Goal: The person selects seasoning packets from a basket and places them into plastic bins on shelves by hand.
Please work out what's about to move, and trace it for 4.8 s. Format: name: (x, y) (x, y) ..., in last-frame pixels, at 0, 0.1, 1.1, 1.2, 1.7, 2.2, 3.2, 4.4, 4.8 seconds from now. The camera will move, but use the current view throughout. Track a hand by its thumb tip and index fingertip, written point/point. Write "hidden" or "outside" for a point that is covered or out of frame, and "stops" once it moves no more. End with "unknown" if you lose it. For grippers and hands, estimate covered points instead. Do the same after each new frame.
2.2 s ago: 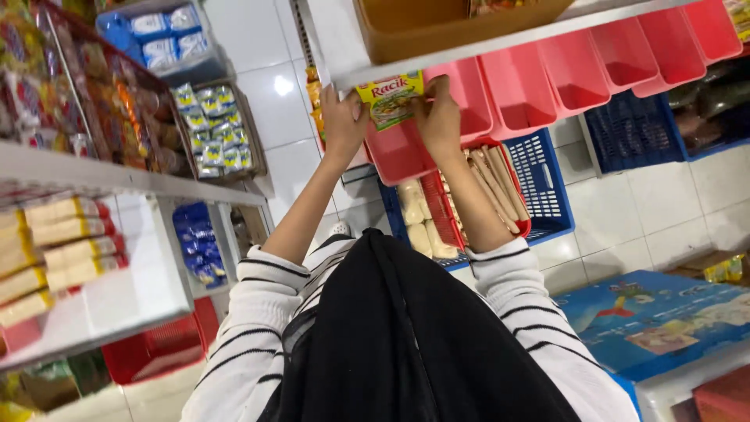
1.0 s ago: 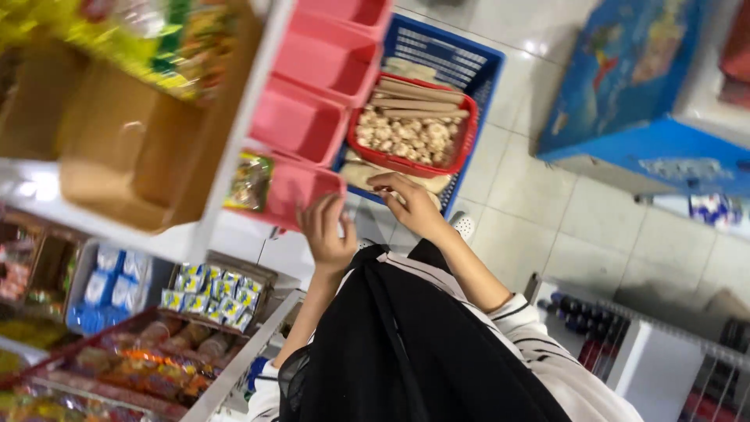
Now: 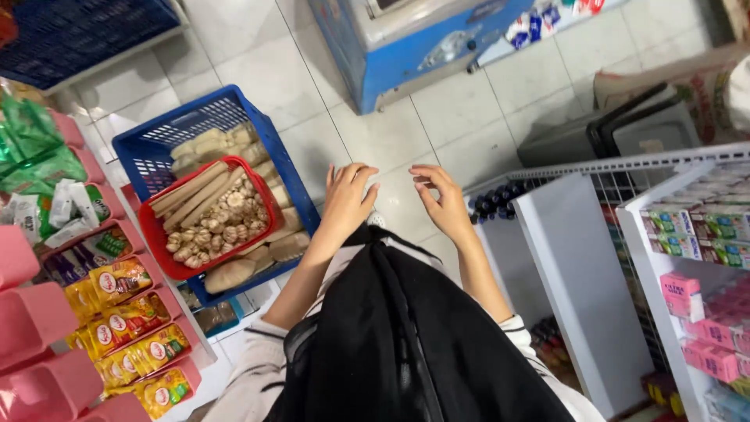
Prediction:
yellow Racik seasoning packet: hidden hidden outside outside outside outside (431, 185) (331, 357) (294, 380)
left hand: (376, 186)/(374, 172) (387, 174)/(387, 160) outside outside outside outside (436, 202)/(426, 177) (346, 365)/(336, 353) (325, 383)/(313, 386)
right hand: (416, 185)/(411, 170) (430, 173)/(424, 159) outside outside outside outside (449, 179)/(416, 173) (332, 340)/(317, 340) (319, 354)/(304, 356)

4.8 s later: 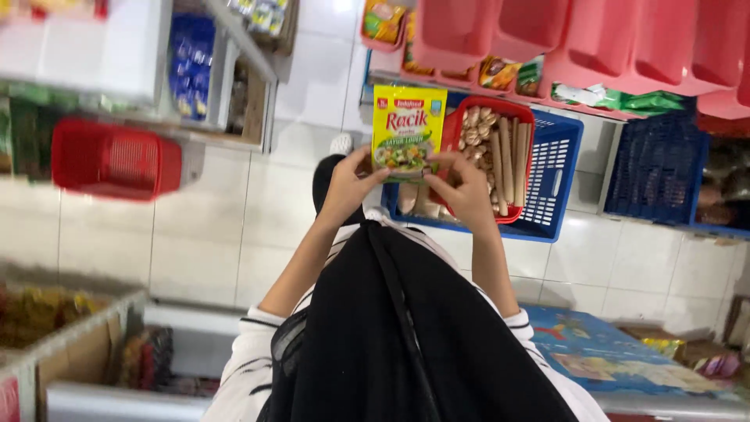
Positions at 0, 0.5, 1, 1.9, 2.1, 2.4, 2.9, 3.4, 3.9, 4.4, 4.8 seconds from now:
yellow Racik seasoning packet: (408, 131) (430, 77) (420, 83) (437, 71) (438, 59) (440, 61) (417, 58) (417, 58) hidden hidden hidden
left hand: (389, 168)/(384, 149) (393, 105)/(389, 99) (402, 81)/(385, 56) (413, 70)/(403, 47) (411, 63)/(401, 54) (407, 66)/(402, 55) (483, 244)/(504, 239) outside outside outside outside
right hand: (430, 175)/(434, 154) (441, 117)/(444, 106) (420, 111)/(435, 82) (414, 112)/(412, 81) (424, 106)/(414, 75) (426, 119)/(422, 78) (499, 300)/(517, 286) outside outside outside outside

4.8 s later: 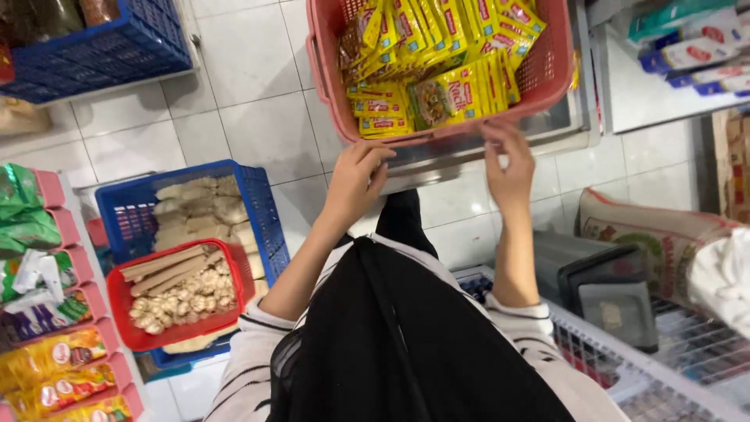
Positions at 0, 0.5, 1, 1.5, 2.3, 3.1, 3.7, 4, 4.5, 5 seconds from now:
yellow Racik seasoning packet: (449, 98) (430, 99) (425, 98) (426, 95) (467, 93) (362, 337) (352, 415) (310, 415) outside outside
left hand: (385, 167)/(391, 155) (411, 103)/(407, 91) (401, 97)/(391, 87) (407, 105)/(403, 92) (436, 121)/(391, 67) (356, 359)/(353, 321) outside/(348, 404) (334, 411)/(321, 404) outside/(259, 421) outside
right hand: (488, 142)/(485, 128) (440, 98)/(434, 81) (438, 102)/(438, 82) (440, 85)/(436, 76) (458, 63)/(453, 59) (366, 289)/(340, 274) (356, 383)/(334, 381) (315, 388)/(291, 388) (255, 394)/(233, 401) (203, 396)/(184, 408)

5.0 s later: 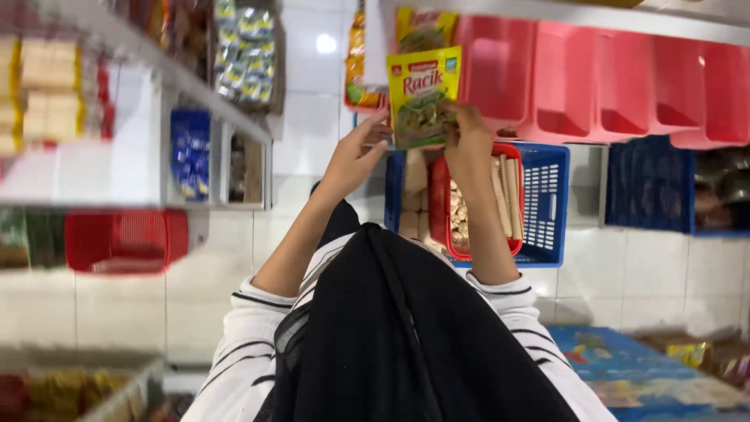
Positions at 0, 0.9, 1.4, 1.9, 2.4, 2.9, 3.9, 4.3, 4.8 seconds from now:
yellow Racik seasoning packet: (423, 97) (403, 95) (393, 93) stops
left hand: (384, 144)/(387, 112) (380, 143)/(395, 109) (396, 139)/(410, 124) (456, 321)/(470, 324) (478, 406)/(489, 411) outside outside outside/(702, 421) outside
right hand: (447, 124)/(441, 103) (411, 112)/(414, 95) (437, 162)/(439, 133) (462, 352)/(474, 347) (476, 421)/(487, 418) outside outside outside outside

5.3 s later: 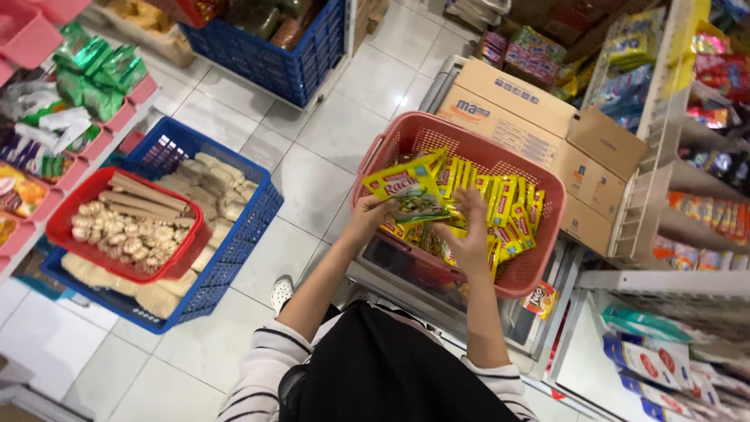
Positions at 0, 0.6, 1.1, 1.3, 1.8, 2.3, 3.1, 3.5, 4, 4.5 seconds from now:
yellow Racik seasoning packet: (407, 192) (248, 266) (113, 331) (76, 350) (16, 302) outside outside outside outside outside
left hand: (394, 202)/(400, 202) (269, 288)/(268, 261) (94, 350)/(129, 313) (97, 358)/(114, 328) (49, 325)/(42, 317) outside outside outside outside (84, 327)/(91, 317)
right hand: (433, 224)/(460, 190) (251, 302)/(242, 261) (148, 295)/(135, 267) (107, 322)/(91, 296) (55, 291)/(52, 288) outside outside outside outside (108, 334)/(110, 321)

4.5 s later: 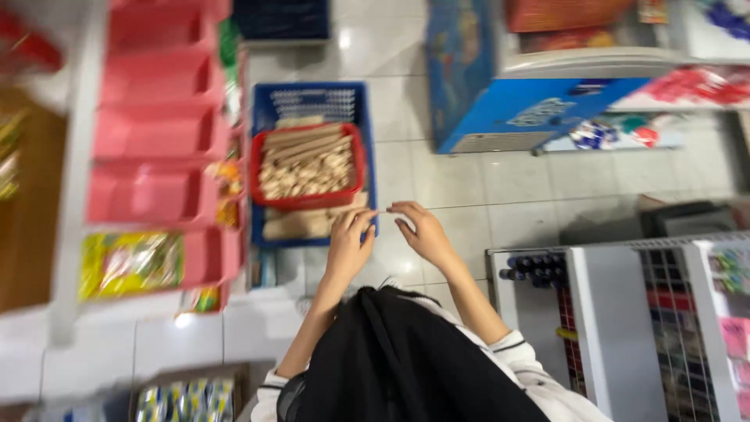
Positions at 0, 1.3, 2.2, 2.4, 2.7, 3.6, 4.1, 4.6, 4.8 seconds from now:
yellow Racik seasoning packet: hidden hidden outside (598, 13) (602, 13) (542, 79) (477, 196) (418, 211) (413, 208)
left hand: (371, 229)/(374, 213) (564, 104)/(572, 92) outside outside outside (528, 100)/(528, 92) (471, 212)/(468, 193) (436, 224)/(423, 221) (438, 218)/(422, 220)
right hand: (397, 222)/(390, 209) (595, 107)/(596, 94) outside (613, 5)/outside (616, 0)/outside (550, 54)/(542, 43) (480, 179)/(458, 168) (437, 196)/(427, 199) (431, 193)/(421, 195)

